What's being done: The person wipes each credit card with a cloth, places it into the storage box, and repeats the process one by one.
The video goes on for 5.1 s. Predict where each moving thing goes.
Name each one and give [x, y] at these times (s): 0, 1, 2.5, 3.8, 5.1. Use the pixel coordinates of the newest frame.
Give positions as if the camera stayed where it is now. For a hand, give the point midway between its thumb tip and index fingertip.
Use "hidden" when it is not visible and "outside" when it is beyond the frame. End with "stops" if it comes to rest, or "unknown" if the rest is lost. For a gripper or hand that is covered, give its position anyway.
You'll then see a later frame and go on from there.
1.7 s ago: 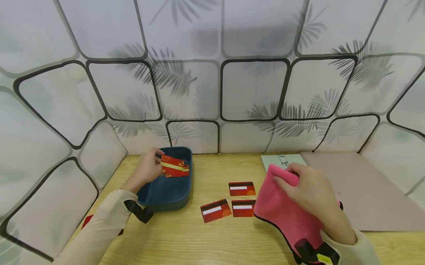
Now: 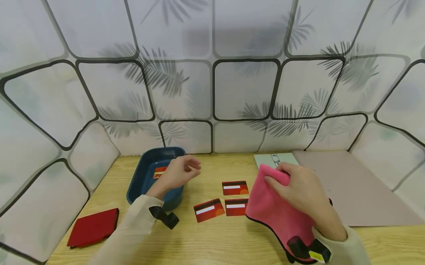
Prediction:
red credit card: [235, 188] [236, 187] [239, 177] [242, 176] [241, 172]
pink cloth with black trim: [278, 211] [279, 211] [277, 212] [260, 216] [281, 206]
left hand: [200, 168] [226, 188] [226, 175] [245, 179] [226, 171]
right hand: [270, 178] [268, 181] [265, 182] [250, 187] [273, 178]

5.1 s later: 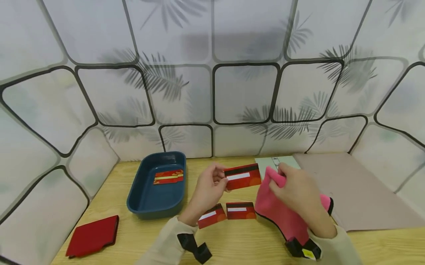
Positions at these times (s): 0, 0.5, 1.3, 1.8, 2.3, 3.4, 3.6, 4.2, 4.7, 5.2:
red credit card: [242, 177] [248, 179] [240, 182] [240, 184] [242, 181] [247, 181] [250, 182] [238, 186] [242, 180] [241, 173]
pink cloth with black trim: [284, 211] [261, 225] [259, 222] [264, 219] [276, 215] [261, 223] [259, 223] [263, 220] [280, 213] [283, 211]
left hand: [227, 175] [235, 180] [242, 183] [236, 181] [230, 176] [242, 183] [244, 184] [236, 183] [229, 176] [226, 173]
right hand: [275, 182] [251, 196] [253, 192] [259, 188] [271, 181] [250, 196] [252, 194] [257, 189] [273, 180] [274, 178]

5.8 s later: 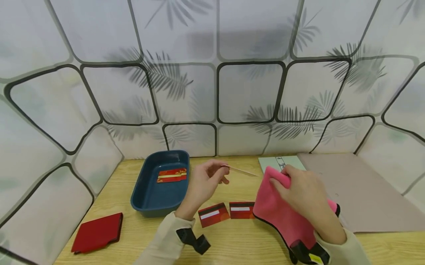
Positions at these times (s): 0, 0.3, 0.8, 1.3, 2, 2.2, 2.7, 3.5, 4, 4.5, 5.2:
red credit card: [241, 172] [237, 167] [246, 175] [251, 180] [252, 179] [245, 185] [248, 178] [246, 178] [255, 179] [252, 179] [247, 182]
pink cloth with black trim: [284, 213] [282, 216] [267, 225] [263, 224] [267, 221] [270, 219] [286, 212] [266, 223] [264, 219] [263, 220] [280, 216]
left hand: [229, 168] [226, 170] [235, 181] [248, 182] [247, 183] [243, 182] [235, 176] [242, 179] [245, 182] [246, 181] [237, 177]
right hand: [277, 180] [273, 185] [257, 196] [253, 194] [259, 190] [263, 187] [279, 177] [251, 189] [255, 190] [258, 190] [275, 183]

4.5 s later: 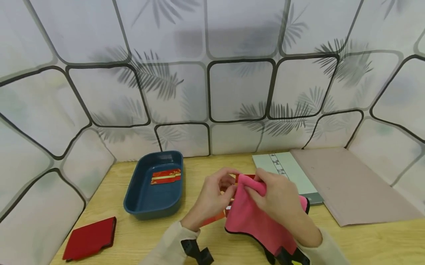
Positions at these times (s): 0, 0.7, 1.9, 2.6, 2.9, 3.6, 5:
red credit card: [245, 177] [240, 181] [244, 179] [239, 181] [240, 180] [236, 174] [168, 174]
pink cloth with black trim: [257, 218] [274, 213] [259, 219] [267, 214] [272, 212] [282, 209] [276, 212]
left hand: [239, 180] [230, 176] [241, 184] [233, 179] [230, 178] [222, 170] [156, 169]
right hand: [251, 188] [268, 180] [249, 189] [261, 183] [266, 180] [274, 176] [267, 179]

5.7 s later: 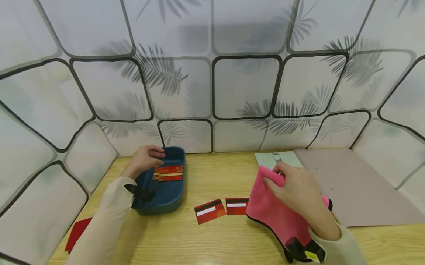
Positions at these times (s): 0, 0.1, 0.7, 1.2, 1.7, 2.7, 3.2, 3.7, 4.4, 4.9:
red credit card: [210, 211] [210, 211] [210, 211] [210, 212] [209, 213] [216, 207] [228, 190] [248, 180] [243, 181] [235, 184]
pink cloth with black trim: [278, 211] [278, 211] [279, 212] [277, 212] [273, 212] [273, 215] [267, 222] [261, 225] [261, 221] [272, 217]
left hand: [165, 157] [168, 157] [190, 188] [204, 216] [203, 214] [209, 204] [219, 186] [239, 181] [239, 184] [226, 178]
right hand: [270, 179] [270, 179] [271, 178] [268, 178] [266, 180] [264, 183] [255, 192] [248, 195] [249, 191] [261, 184]

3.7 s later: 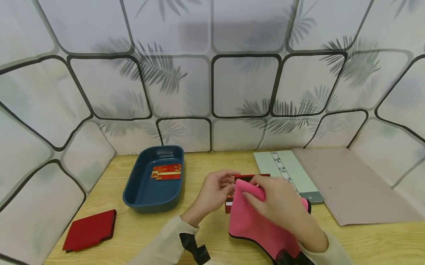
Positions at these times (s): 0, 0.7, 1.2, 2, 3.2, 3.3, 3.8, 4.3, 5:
red credit card: [247, 179] [243, 180] [235, 183] [240, 179] [235, 189] [235, 189] [235, 184] [234, 180] [242, 182]
pink cloth with black trim: [260, 223] [260, 219] [271, 215] [256, 225] [255, 226] [256, 224] [268, 216] [266, 217] [254, 223]
left hand: [238, 180] [238, 183] [225, 177] [228, 177] [236, 187] [234, 186] [224, 178] [223, 175] [237, 184]
right hand: [247, 193] [248, 190] [260, 183] [245, 197] [249, 195] [250, 194] [264, 185] [260, 187] [246, 194]

